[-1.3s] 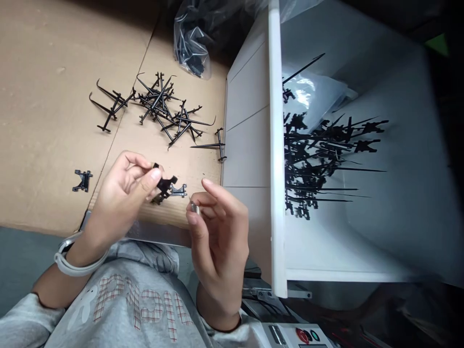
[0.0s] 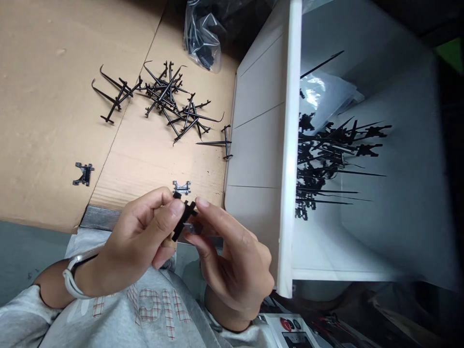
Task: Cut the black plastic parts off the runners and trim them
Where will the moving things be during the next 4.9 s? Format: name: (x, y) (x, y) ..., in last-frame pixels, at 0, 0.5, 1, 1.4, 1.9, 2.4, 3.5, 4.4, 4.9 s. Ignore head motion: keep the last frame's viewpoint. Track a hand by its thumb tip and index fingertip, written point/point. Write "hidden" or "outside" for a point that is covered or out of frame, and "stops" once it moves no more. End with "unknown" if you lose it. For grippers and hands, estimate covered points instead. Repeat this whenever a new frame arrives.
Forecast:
metal utility knife: (190, 228) (194, 231) (198, 234) (194, 232) (191, 234) (190, 234) (194, 232) (205, 233) (226, 227)
black plastic bracket: (183, 217) (185, 223) (187, 229) (184, 227) (182, 227) (181, 227) (186, 224) (196, 227) (195, 219)

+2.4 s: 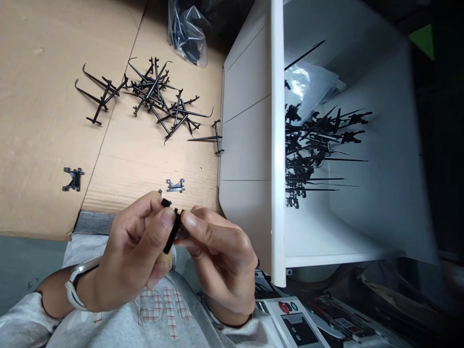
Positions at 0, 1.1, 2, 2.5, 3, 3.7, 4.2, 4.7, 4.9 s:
metal utility knife: (183, 234) (186, 231) (197, 232) (217, 225) (219, 216) (209, 217) (204, 214) (184, 225) (187, 224)
black plastic bracket: (173, 228) (177, 225) (187, 227) (185, 220) (191, 223) (83, 175) (92, 180) stops
black plastic bracket: (159, 195) (159, 195) (159, 195) (159, 195) (159, 195) (159, 195) (161, 197) (173, 214) (172, 215)
left hand: (178, 202)/(161, 236) (181, 199)/(163, 234) (190, 199)/(172, 236) (188, 195)/(171, 230) (201, 196)/(172, 231) (91, 176)/(76, 159) (160, 197)/(155, 206) (179, 195)/(166, 209) (177, 187)/(173, 210)
right hand: (184, 236)/(182, 214) (190, 235)/(182, 211) (193, 238)/(203, 209) (192, 245)/(190, 196) (191, 232)/(191, 227) (220, 195)/(204, 174) (198, 218)/(210, 186) (175, 234)/(172, 204) (177, 228)/(175, 201)

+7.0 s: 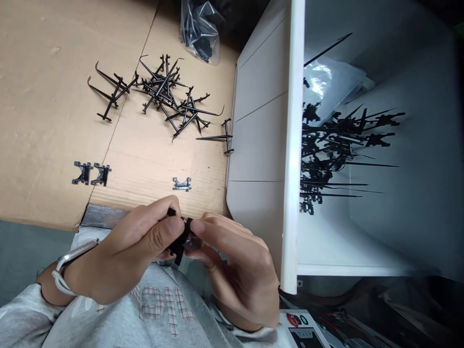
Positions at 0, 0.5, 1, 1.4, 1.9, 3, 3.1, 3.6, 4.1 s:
metal utility knife: (192, 241) (193, 239) (196, 242) (194, 245) (193, 243) (218, 222) (225, 216) (226, 211) (198, 206)
black plastic bracket: (179, 239) (181, 234) (183, 234) (182, 239) (180, 238) (93, 172) (92, 170) (107, 172) (107, 172)
left hand: (197, 203)/(165, 237) (194, 203)/(167, 239) (196, 200)/(169, 237) (198, 208)/(168, 241) (194, 204)/(164, 242) (97, 171)/(86, 186) (92, 165)/(79, 178) (176, 188)/(181, 181) (183, 191)/(180, 194)
right hand: (190, 241)/(175, 223) (192, 236)/(177, 230) (194, 247)/(185, 226) (186, 242)/(173, 229) (190, 237)/(174, 221) (206, 225)/(214, 190) (213, 220)/(219, 187) (214, 212)/(216, 183) (191, 211)/(195, 178)

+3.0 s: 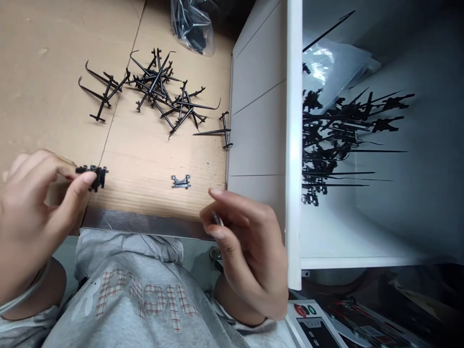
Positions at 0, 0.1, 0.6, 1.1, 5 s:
metal utility knife: (218, 220) (224, 214) (225, 208) (197, 205) (211, 236)
black plastic bracket: (88, 176) (87, 173) (104, 174) stops
black plastic bracket: (181, 182) (181, 182) (184, 181) (183, 194) hidden
left hand: (94, 174)/(84, 189) (89, 169)/(76, 181) (176, 186)/(181, 180) (181, 190)/(178, 193) unknown
right hand: (206, 224)/(211, 189) (212, 218)/(217, 185) (213, 210)/(214, 180) (191, 210)/(193, 176) (189, 239)/(209, 204)

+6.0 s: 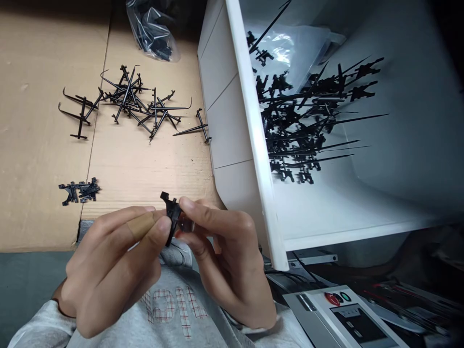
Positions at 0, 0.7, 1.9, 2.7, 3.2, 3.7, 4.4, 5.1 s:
metal utility knife: (185, 225) (186, 230) (187, 231) (183, 228) (182, 229) (182, 230) (197, 219) (191, 224)
right hand: (173, 237)/(175, 194) (170, 240)/(171, 198) (170, 250)/(175, 200) (169, 239)/(171, 193) (168, 241)/(169, 200) (168, 239)/(167, 195) (186, 227)/(184, 196) (158, 217)/(163, 203)

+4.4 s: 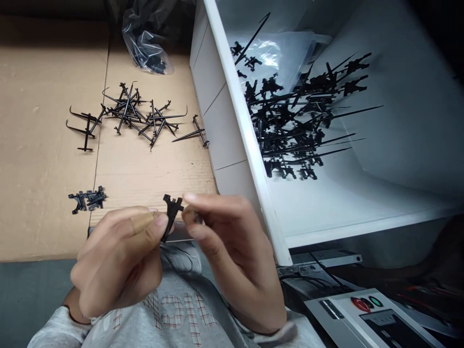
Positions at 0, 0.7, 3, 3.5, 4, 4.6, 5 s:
metal utility knife: (196, 217) (191, 222) (274, 314) (182, 226) (221, 193) (236, 219) (228, 232)
black runner with four brackets: hidden hidden (191, 167) (171, 180) (159, 187) (169, 206) (157, 222)
small black runner with two parts: hidden hidden hidden hidden (159, 168) (162, 186) (150, 198)
left hand: (155, 225)/(176, 218) (151, 220)/(168, 229) (181, 132)/(157, 132) unknown
right hand: (188, 227)/(182, 197) (160, 217)/(165, 205) (304, 303)/(222, 250) (171, 216)/(195, 154) (171, 180)/(185, 150) (182, 205)/(206, 161) (175, 215)/(200, 170)

